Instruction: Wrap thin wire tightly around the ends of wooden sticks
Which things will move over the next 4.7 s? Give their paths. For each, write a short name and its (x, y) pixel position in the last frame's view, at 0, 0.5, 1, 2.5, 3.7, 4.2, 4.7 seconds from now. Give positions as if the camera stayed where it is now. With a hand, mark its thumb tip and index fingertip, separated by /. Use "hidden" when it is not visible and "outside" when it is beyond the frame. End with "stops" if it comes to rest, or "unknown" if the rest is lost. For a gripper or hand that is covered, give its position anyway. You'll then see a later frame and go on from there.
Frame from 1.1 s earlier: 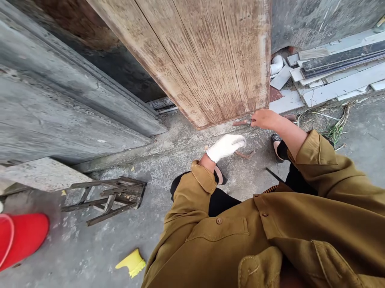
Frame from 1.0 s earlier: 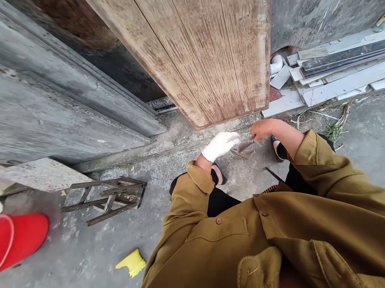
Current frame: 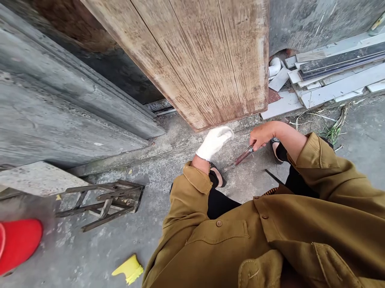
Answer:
wooden stick tool with metal band: (251, 149) (247, 110) (251, 150) (249, 143) (252, 157) (247, 150) (240, 138)
thin curved brown stick: (239, 157) (238, 156) (236, 157) hidden hidden (234, 171) (234, 171)
left hand: (233, 134)/(232, 139) (245, 141)/(244, 147) (240, 142)/(239, 144) (236, 137)/(236, 140) (234, 145)/(234, 146) (233, 155)/(233, 154) (242, 153)/(238, 158)
right hand: (256, 151)/(260, 151) (246, 114)/(249, 119) (257, 155)/(259, 154) (254, 146)/(256, 147) (260, 163)/(261, 159) (250, 152)/(255, 151) (240, 140)/(245, 145)

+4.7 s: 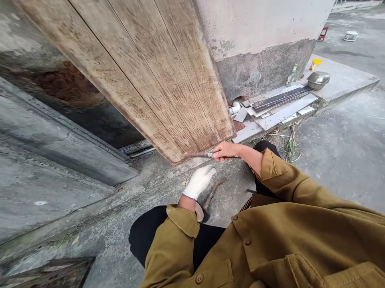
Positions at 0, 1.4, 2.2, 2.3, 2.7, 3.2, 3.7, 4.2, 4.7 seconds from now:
wooden stick tool with metal band: (210, 154) (220, 169) (230, 182) (233, 190) (224, 167) (221, 169) (236, 193) (230, 167) (227, 169)
thin curved brown stick: (212, 192) (228, 197) hidden hidden hidden (228, 200) stops
left hand: (216, 169)/(213, 176) (225, 188)/(223, 192) (223, 187)/(221, 192) (220, 187)/(218, 191) (232, 189)/(230, 194) (228, 187)/(225, 191) (227, 190)/(223, 194) (233, 190)/(230, 193) (229, 185)/(228, 188)
right hand: (211, 157)/(216, 160) (221, 172)/(227, 173) (232, 183)/(236, 181) (235, 189)/(239, 187) (225, 170)/(231, 172) (224, 175)/(230, 178) (238, 194)/(242, 190) (232, 171)/(236, 171) (228, 172)/(233, 173)

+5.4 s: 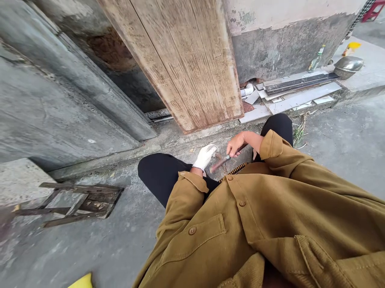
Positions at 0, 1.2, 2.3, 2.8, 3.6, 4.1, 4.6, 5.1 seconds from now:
wooden stick tool with metal band: (227, 158) (229, 130) (235, 161) (222, 145) (226, 132) (229, 129) (231, 151) (237, 156)
thin curved brown stick: (219, 157) hidden hidden hidden (226, 163) (226, 161) hidden hidden
left hand: (219, 148)/(218, 151) (226, 155)/(226, 158) (232, 160)/(227, 164) (202, 136)/(207, 140) (225, 144)/(226, 146) (228, 147)/(228, 148) (224, 148)/(223, 150) (229, 155)/(227, 157)
right hand: (233, 161)/(234, 157) (228, 132)/(230, 135) (236, 163)/(240, 158) (223, 149)/(228, 148) (222, 132)/(227, 135) (231, 132)/(234, 133) (234, 155)/(238, 153) (240, 157)/(242, 155)

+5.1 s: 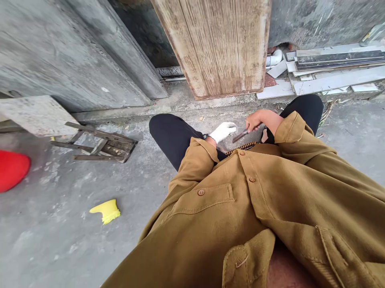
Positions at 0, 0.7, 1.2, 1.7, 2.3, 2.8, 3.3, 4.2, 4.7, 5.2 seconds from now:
wooden stick tool with metal band: (245, 133) (245, 105) (239, 117) (245, 134) (247, 117) (238, 111) (243, 118) (250, 129) (243, 109) (243, 124)
right hand: (249, 134)/(252, 133) (245, 108)/(247, 112) (240, 123)/(246, 124) (249, 134)/(252, 133) (249, 121)/(250, 120) (239, 115)/(243, 118) unknown

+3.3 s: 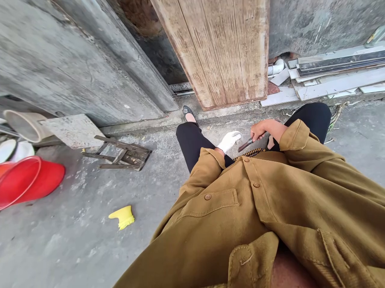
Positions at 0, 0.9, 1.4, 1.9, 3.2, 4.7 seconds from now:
wooden stick tool with metal band: (247, 125) (255, 135) (247, 116) (247, 131) (241, 114) (252, 136)
left hand: (247, 133)/(245, 136) (231, 123)/(237, 131) (251, 134)/(247, 139) (245, 130)/(242, 135) (243, 130)/(242, 135) (242, 134)/(240, 138)

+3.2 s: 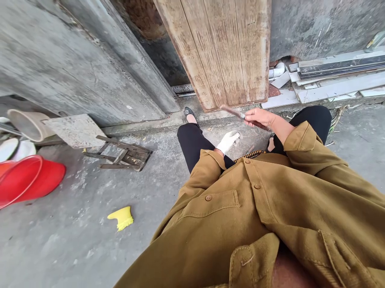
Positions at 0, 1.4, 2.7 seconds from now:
wooden stick tool with metal band: (242, 116) (253, 138) (242, 129)
right hand: (243, 121)/(246, 124) (257, 139)/(260, 139) (245, 133)/(250, 135)

